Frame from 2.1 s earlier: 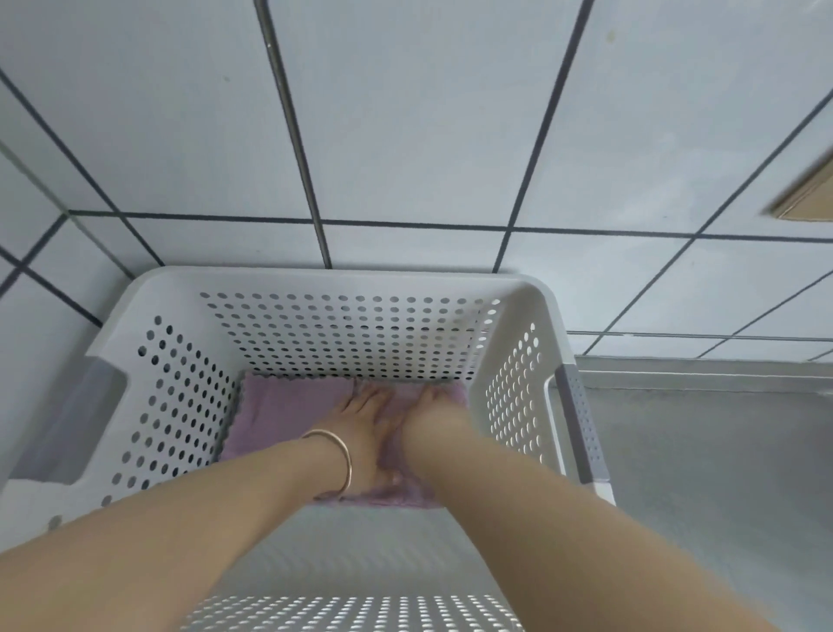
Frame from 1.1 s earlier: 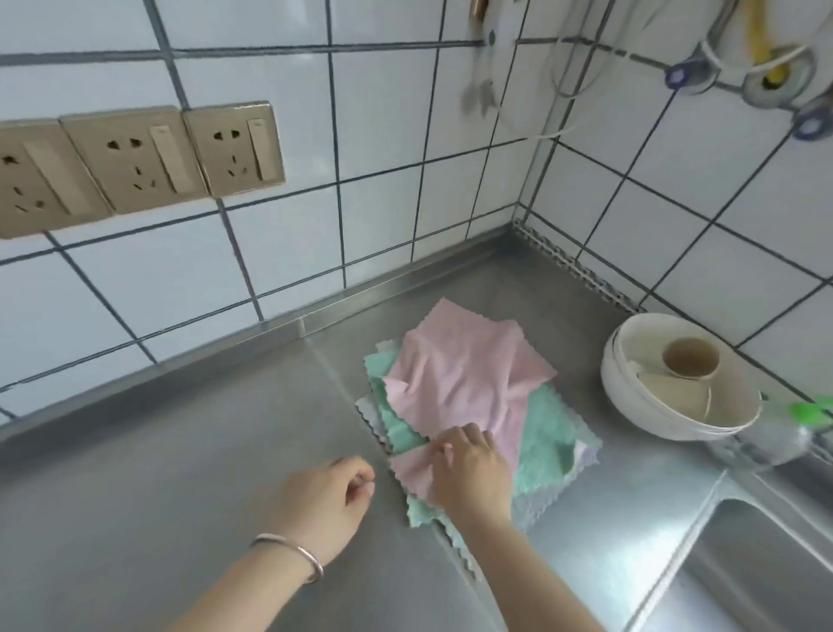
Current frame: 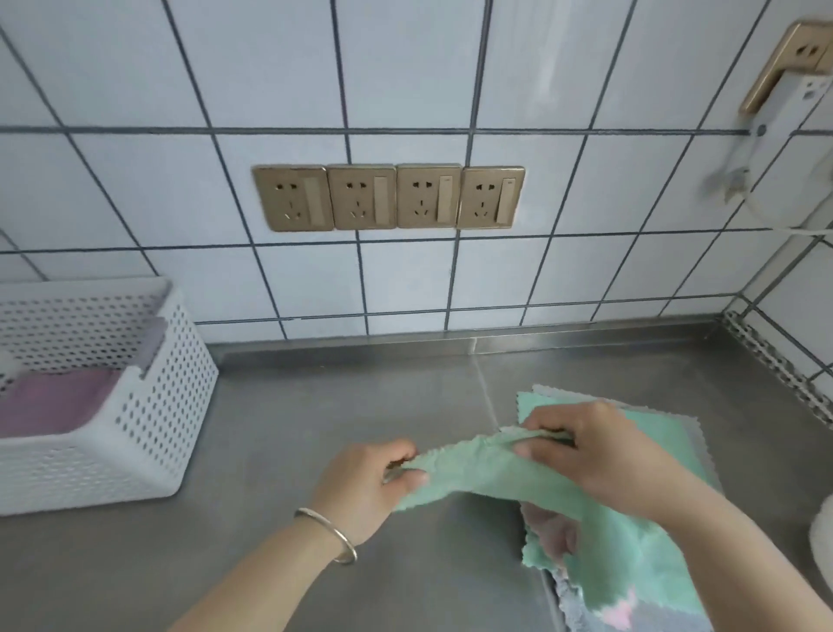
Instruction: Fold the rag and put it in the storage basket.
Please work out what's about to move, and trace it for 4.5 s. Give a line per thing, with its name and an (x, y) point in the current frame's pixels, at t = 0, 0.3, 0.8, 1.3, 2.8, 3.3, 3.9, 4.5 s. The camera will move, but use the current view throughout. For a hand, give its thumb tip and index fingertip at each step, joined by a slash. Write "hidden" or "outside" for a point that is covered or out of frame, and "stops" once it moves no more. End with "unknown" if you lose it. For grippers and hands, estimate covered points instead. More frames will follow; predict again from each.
pink and green double-sided rag: (547, 489) (375, 482) (275, 480) (279, 543) (279, 543) (280, 558) outside (291, 565)
left hand: (432, 480)/(425, 466) (259, 401)/(262, 404) (110, 557)/(132, 540) (195, 583)/(205, 577) outside/(289, 595) outside outside (207, 526)/(205, 513)
right hand: (512, 441)/(536, 460) (444, 441)/(462, 441) (379, 534)/(364, 500) (364, 577)/(377, 580) outside/(316, 604) outside outside (399, 507)/(406, 498)

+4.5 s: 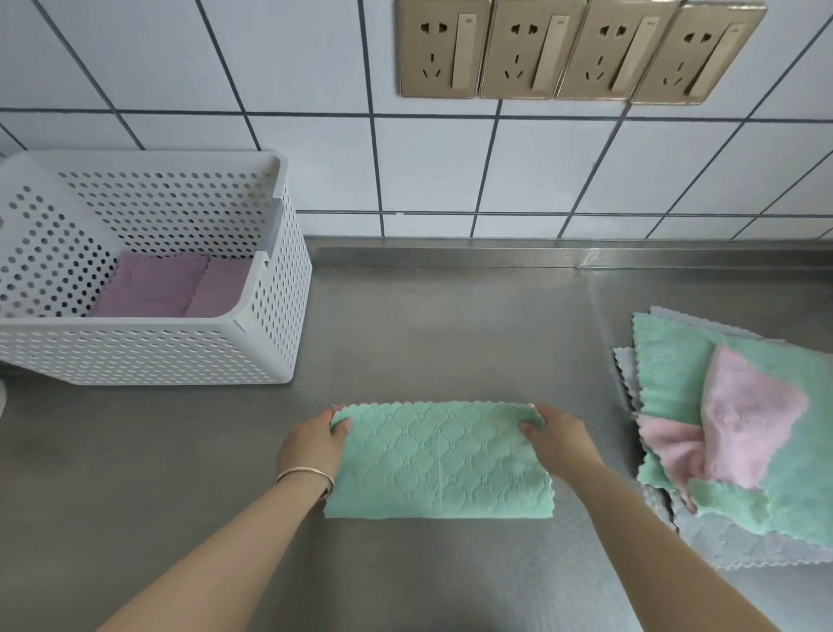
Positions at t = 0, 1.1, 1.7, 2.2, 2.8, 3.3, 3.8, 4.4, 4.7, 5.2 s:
pink and green double-sided rag: (440, 460) (447, 461) (449, 464) (415, 441) (391, 458) (388, 456) (379, 452) (373, 459) (388, 459) (387, 459)
left hand: (343, 414)/(336, 402) (440, 479)/(429, 445) (455, 471)/(448, 427) (403, 415)/(387, 444) (372, 427)/(366, 432) (363, 422)/(359, 430) (342, 418)/(342, 420) (340, 420)/(323, 408) (383, 470)/(372, 424) (341, 452)/(319, 456)
right hand: (526, 420)/(527, 413) (528, 453)/(545, 459) (523, 467)/(537, 466) (416, 505)/(409, 485) (421, 552)/(405, 476) (413, 520)/(391, 478) (405, 547)/(382, 481) (400, 516)/(391, 484) (402, 487)/(419, 450) (438, 453)/(448, 418)

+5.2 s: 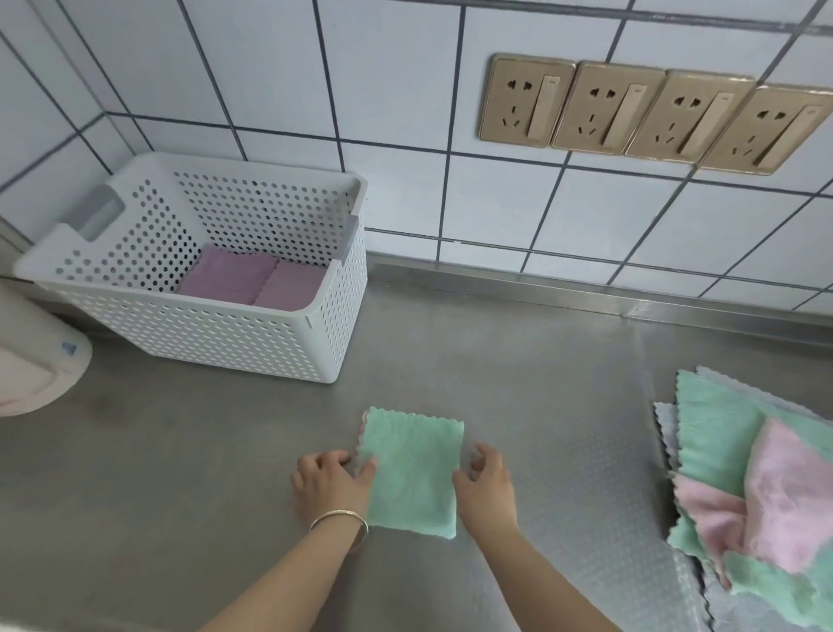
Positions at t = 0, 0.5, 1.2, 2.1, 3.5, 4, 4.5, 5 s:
pink and green double-sided rag: (411, 472) (427, 485) (215, 209) (289, 294) hidden hidden (286, 284) (286, 284)
pink and green double-sided rag: (774, 508) (774, 508) hidden hidden (806, 526) outside (638, 446) (489, 366)
left hand: (369, 458)/(347, 458) (376, 439)/(369, 475) (186, 191)/(189, 212) (270, 284)/(265, 283) (706, 547)/(708, 539) outside/(782, 520) (482, 361)/(463, 341) (344, 428)/(360, 420)
right hand: (463, 473)/(476, 441) (454, 465)/(455, 465) (270, 213)/(272, 212) (337, 299)/(348, 302) (768, 570)/(787, 543) outside (796, 306)/(803, 314) (628, 430)/(630, 421)

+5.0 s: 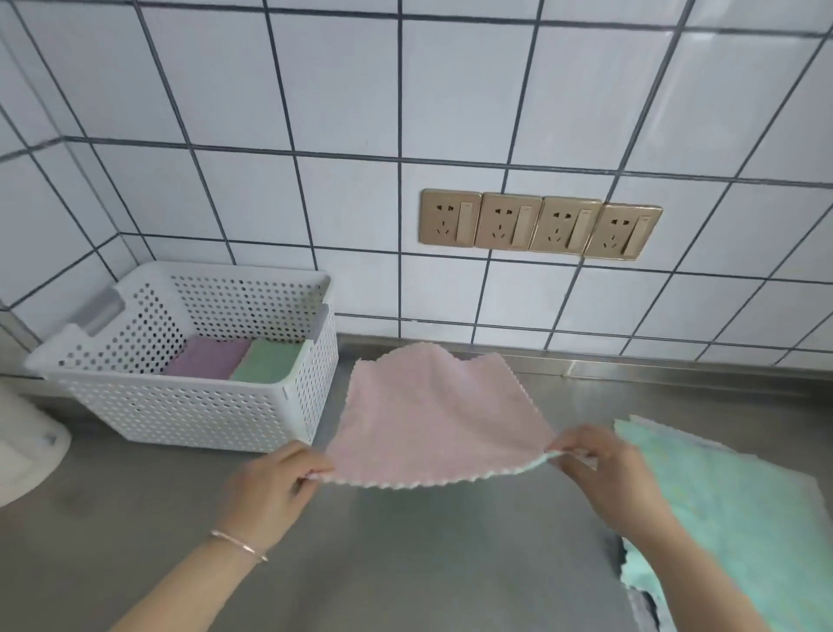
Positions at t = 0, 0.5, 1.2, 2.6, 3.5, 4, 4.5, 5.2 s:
pink and green double-sided rag: (436, 420) (432, 528) (434, 526) (435, 508) (436, 544) (434, 545) (441, 541) (459, 532)
left hand: (316, 479)/(331, 473) (316, 580)/(335, 574) (349, 436)/(352, 443) (332, 547)/(345, 544) (347, 506)/(354, 509) (350, 499)/(342, 517) (446, 558)/(442, 531) (465, 516)/(470, 493)
right hand: (550, 466)/(539, 452) (489, 587)/(502, 572) (515, 438)/(518, 471) (547, 606)/(534, 590) (523, 515)/(522, 524) (520, 514)/(525, 529) (528, 534)/(540, 547) (508, 558)/(512, 545)

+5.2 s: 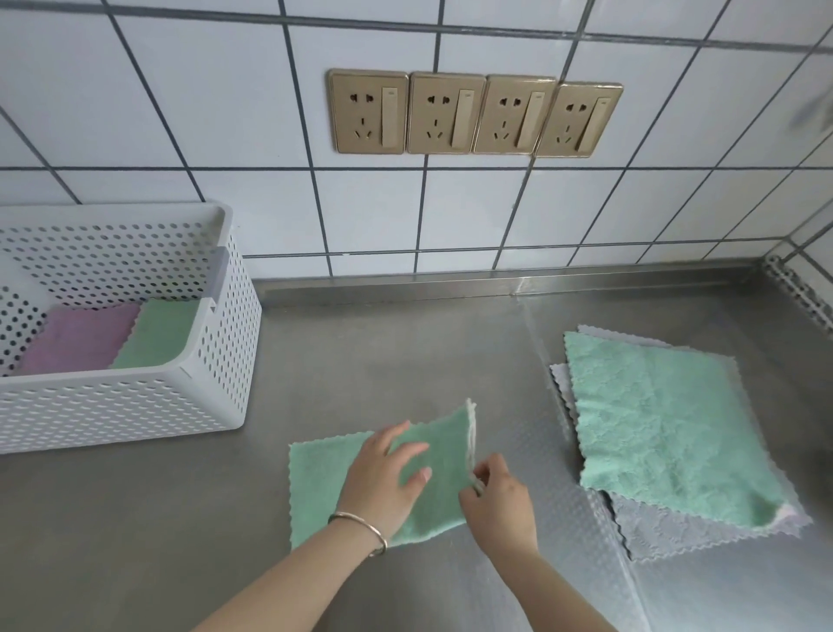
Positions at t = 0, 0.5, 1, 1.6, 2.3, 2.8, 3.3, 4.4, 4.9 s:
pink and green double-sided rag: (423, 476) (406, 441) (345, 489) (340, 495) (345, 491) (361, 509) (35, 348) (85, 342) (64, 336)
left hand: (428, 461)/(430, 435) (407, 440)/(401, 442) (311, 465)/(302, 472) (297, 473)/(280, 471) (334, 506)/(319, 472) (304, 501)/(305, 513) outside unknown
right hand: (475, 489)/(478, 476) (406, 524)/(404, 497) (397, 565)/(363, 486) (382, 550)/(362, 507) (366, 503)/(364, 469) (387, 483)/(391, 501) (120, 299)/(125, 327) (131, 335)/(121, 332) (86, 279)/(90, 286)

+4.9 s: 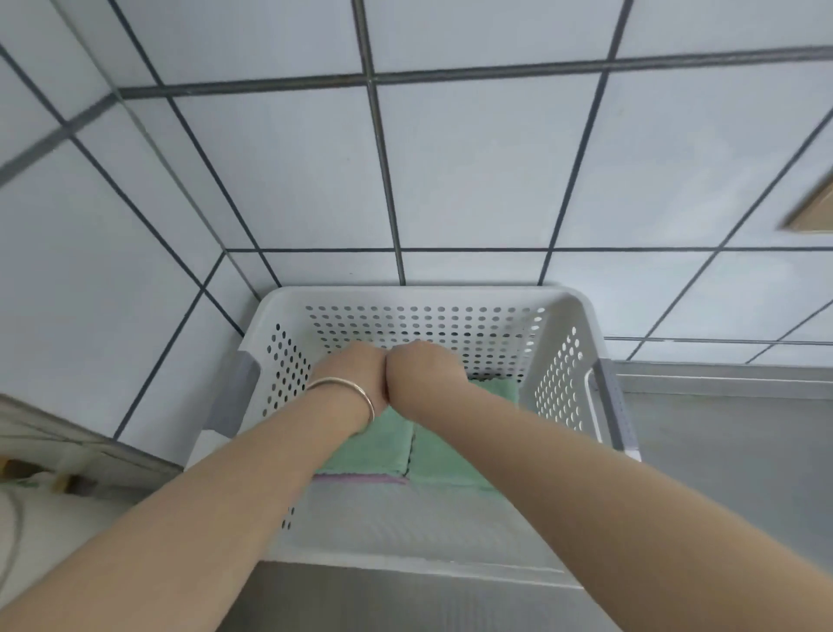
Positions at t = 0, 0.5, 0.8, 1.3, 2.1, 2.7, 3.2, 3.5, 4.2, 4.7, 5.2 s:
left hand: (368, 370)/(377, 380) outside outside outside outside outside outside outside (600, 530)/(604, 540) outside outside
right hand: (411, 371)/(404, 373) outside outside outside unknown

